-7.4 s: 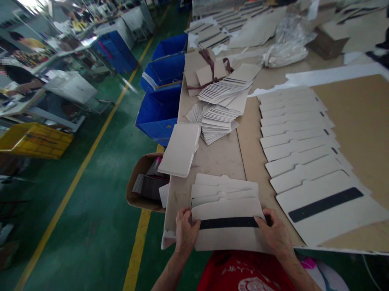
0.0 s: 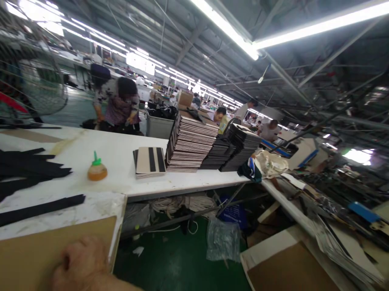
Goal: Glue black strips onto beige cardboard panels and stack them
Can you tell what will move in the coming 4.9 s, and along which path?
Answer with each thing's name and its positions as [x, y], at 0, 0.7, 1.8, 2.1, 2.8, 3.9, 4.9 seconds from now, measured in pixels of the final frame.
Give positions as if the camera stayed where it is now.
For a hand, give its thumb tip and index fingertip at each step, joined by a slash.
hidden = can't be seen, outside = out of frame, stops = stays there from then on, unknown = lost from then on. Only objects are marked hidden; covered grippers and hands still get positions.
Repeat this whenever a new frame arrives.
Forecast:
glue bottle with green nozzle: [97, 171] [100, 176] outside hidden hidden hidden hidden

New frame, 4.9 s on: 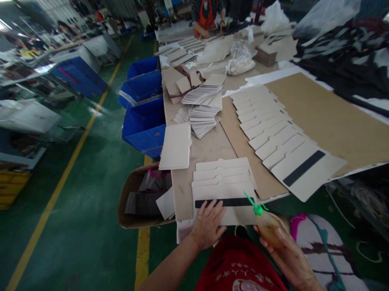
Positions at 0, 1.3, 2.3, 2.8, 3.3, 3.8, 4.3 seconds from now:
glue bottle with green nozzle: [270, 228] [267, 210] [257, 208] [238, 209] [255, 210] [240, 212] [230, 211]
left hand: [223, 227]/[224, 208] [201, 207]/[200, 197] [201, 207]/[202, 200] stops
right hand: [275, 227]/[269, 215] [262, 211]/[273, 205] [251, 209]/[260, 205] [235, 210]/[244, 204] [249, 210]/[261, 205] [238, 213]/[248, 207] [226, 213]/[235, 206]

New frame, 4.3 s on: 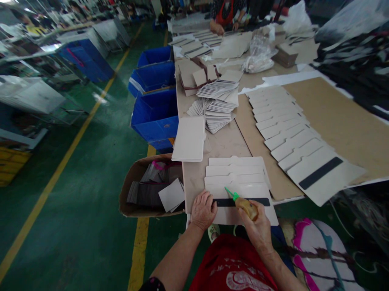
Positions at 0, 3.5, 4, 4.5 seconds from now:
glue bottle with green nozzle: [246, 208] hidden [274, 190] [273, 188]

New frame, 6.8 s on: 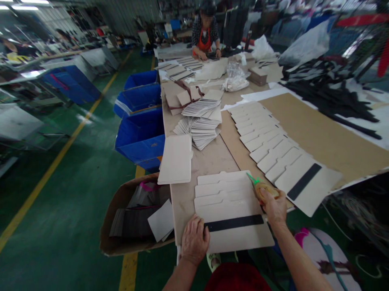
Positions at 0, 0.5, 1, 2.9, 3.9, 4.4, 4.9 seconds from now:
glue bottle with green nozzle: [266, 192] [254, 191] [241, 190] [368, 210] [338, 164] [339, 166] [349, 168]
right hand: [262, 188]/[271, 189] [249, 187]/[256, 187] [237, 187]/[244, 187] [377, 206]/[361, 202] [335, 160]/[337, 161] [334, 163]/[338, 162] [344, 166]/[346, 164]

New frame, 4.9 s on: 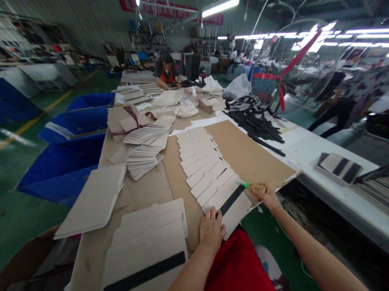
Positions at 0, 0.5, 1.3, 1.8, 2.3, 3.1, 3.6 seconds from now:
glue bottle with green nozzle: [257, 189] [257, 182] [257, 180] [255, 181] [254, 183] [243, 193] [235, 201]
right hand: [252, 188]/[256, 185] [255, 182]/[256, 181] [255, 179]/[256, 178] [253, 181]/[254, 179] [253, 183]/[254, 181] unknown

